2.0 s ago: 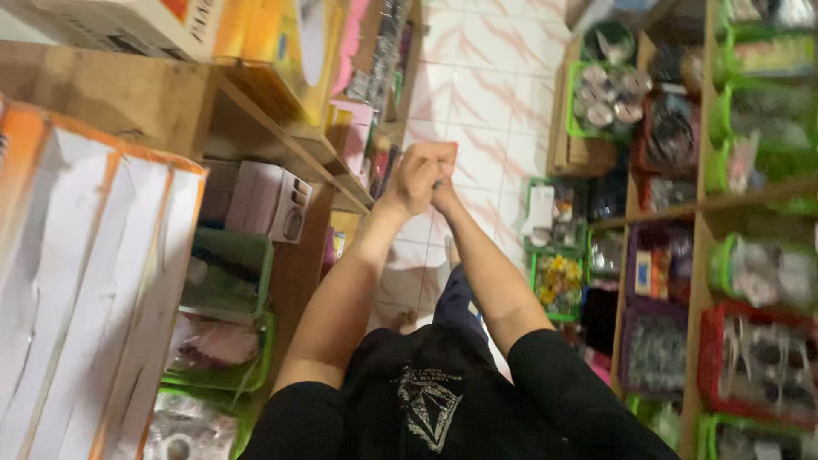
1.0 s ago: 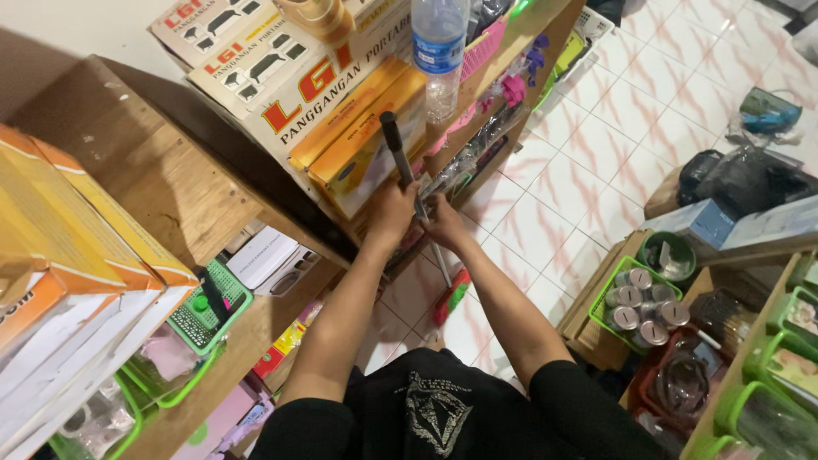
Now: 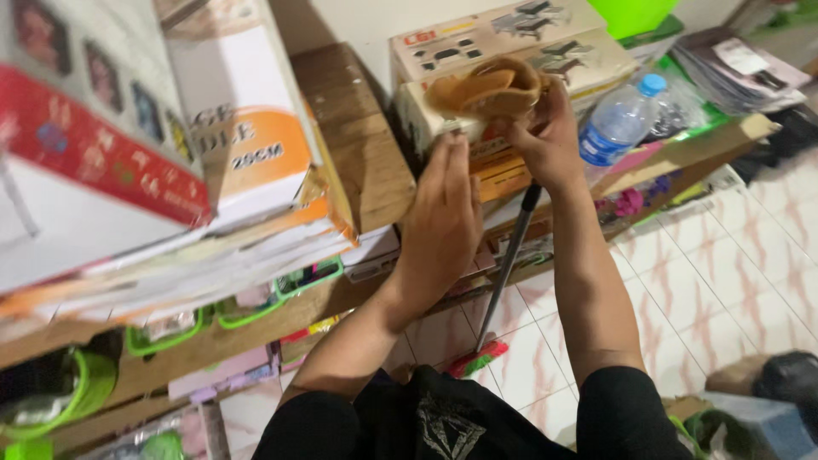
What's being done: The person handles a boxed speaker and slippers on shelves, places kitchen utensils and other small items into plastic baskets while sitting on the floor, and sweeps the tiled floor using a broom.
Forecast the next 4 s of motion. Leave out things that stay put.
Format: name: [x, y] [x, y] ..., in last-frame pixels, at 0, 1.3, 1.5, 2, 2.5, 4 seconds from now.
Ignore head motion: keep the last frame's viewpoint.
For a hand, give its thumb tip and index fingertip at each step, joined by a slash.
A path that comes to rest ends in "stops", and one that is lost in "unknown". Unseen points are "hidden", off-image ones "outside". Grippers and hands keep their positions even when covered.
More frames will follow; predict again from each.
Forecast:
tan wooden bowl-like piece: [489, 89] [379, 206] [379, 206] [379, 206] hidden hidden
red and white speaker box: [89, 134] [64, 147] [125, 104] [200, 120] [164, 161] outside
left hand: [476, 179]/[457, 139] outside [8, 299]/outside [5, 294]/outside outside outside
right hand: [497, 123]/[518, 82] [201, 216]/[131, 51] [157, 224]/[61, 10] [197, 218]/[115, 144] [238, 269]/[215, 309] outside

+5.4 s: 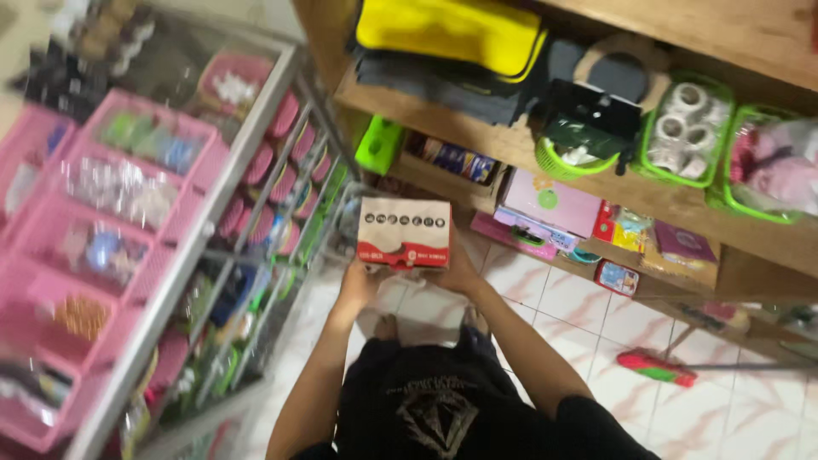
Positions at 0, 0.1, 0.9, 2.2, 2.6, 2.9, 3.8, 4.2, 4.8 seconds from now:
red and white speaker box: [404, 235] [417, 229] [706, 198] outside outside outside outside outside outside
left hand: [395, 268]/[388, 248] [400, 264]/[395, 242] [567, 233]/[584, 138] outside outside outside outside outside [722, 24]/outside
right hand: [420, 275]/[441, 216] [424, 273]/[454, 221] [632, 242]/[699, 189] [752, 65]/outside [693, 60]/outside [680, 12]/outside outside outside [760, 75]/outside

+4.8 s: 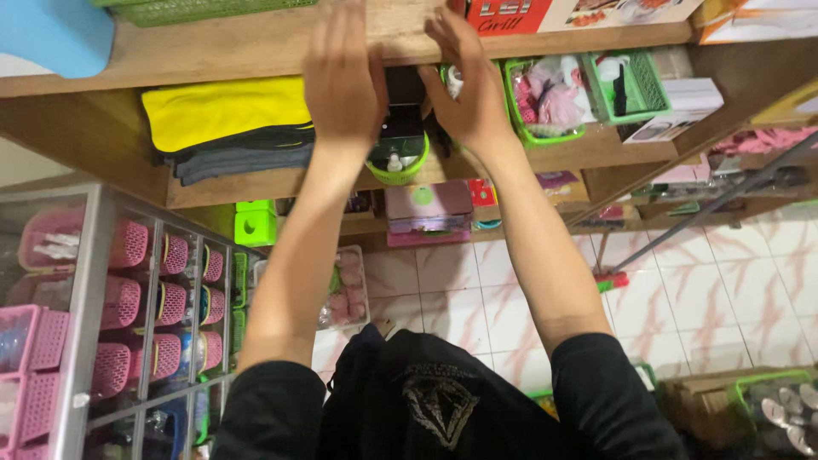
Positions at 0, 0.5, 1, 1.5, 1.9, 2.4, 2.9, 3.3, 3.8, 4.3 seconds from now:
left hand: [372, 47]/[355, 15] [458, 141]/[459, 118] [499, 197]/[511, 176] [520, 312]/[542, 303] outside outside outside outside outside unknown
right hand: [423, 71]/[442, 14] [502, 131]/[511, 133] [529, 208]/[565, 176] [540, 338]/[587, 340] outside outside outside outside outside unknown

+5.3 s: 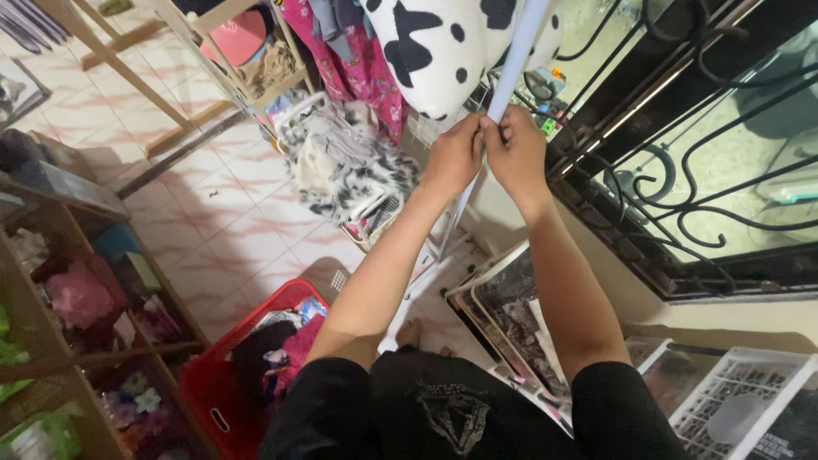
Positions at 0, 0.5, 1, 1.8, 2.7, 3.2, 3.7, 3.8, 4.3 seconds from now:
left hand: [481, 132]/[484, 114] [517, 170]/[520, 158] [538, 194]/[544, 182] [520, 175]/[516, 148] [485, 170]/[475, 131] [399, 295]/[391, 287] outside outside outside
right hand: [485, 122]/[493, 115] [527, 159]/[534, 155] [551, 183]/[558, 180] [524, 172]/[537, 150] [483, 176]/[503, 152] [410, 252]/[413, 231] [349, 365]/[341, 351] [343, 385]/[336, 372] outside

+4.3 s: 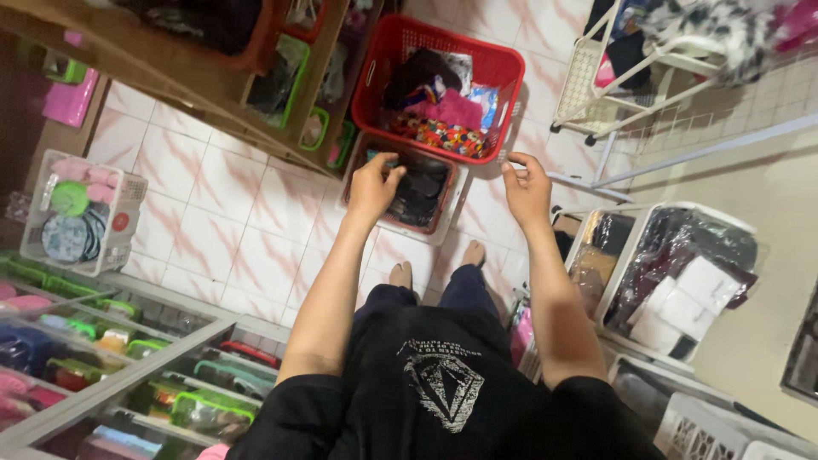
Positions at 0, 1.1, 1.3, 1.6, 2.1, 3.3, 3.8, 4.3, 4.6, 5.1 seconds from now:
white plastic basket of packaged goods: [82, 213] [82, 213] [82, 213] [82, 213] [82, 213] [82, 213] [82, 213] [95, 212] [114, 193] [107, 187]
left hand: [399, 167]/[396, 154] [320, 247]/[313, 238] [317, 240]/[311, 231] [291, 234]/[287, 223] [129, 259]/[124, 249] [15, 262]/[20, 265] [98, 250]/[109, 256] [111, 252]/[123, 256] [108, 249]/[114, 259] [87, 237]/[97, 243]
right hand: [505, 166]/[510, 156] [412, 198]/[409, 188] [417, 198]/[414, 188] [390, 201]/[388, 191] [212, 220]/[206, 206] [24, 179]/[22, 173] [113, 182]/[113, 173] [144, 170]/[144, 167] [168, 157]/[168, 158] [153, 144]/[147, 141]

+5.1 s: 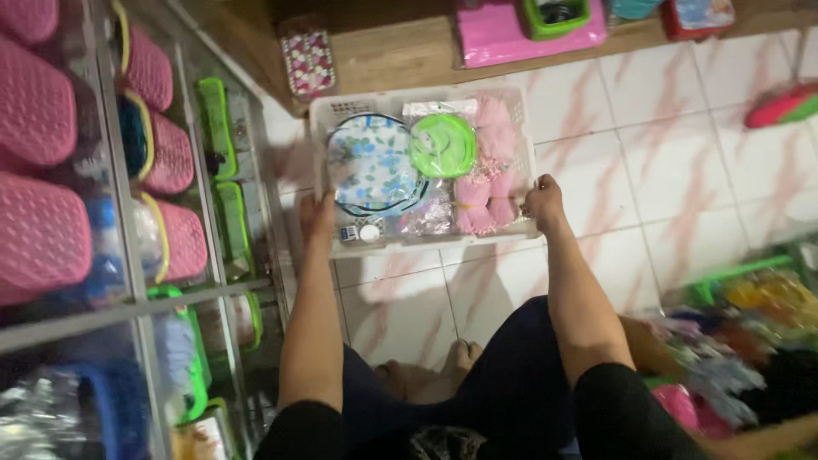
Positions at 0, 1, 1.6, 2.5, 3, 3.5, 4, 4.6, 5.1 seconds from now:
white plastic basket of packaged goods: [424, 169] outside outside outside outside outside outside outside outside
left hand: [333, 192]/[327, 200] [619, 207]/[502, 207] outside outside outside outside outside outside outside
right hand: [531, 198]/[529, 187] outside outside outside outside outside outside outside outside

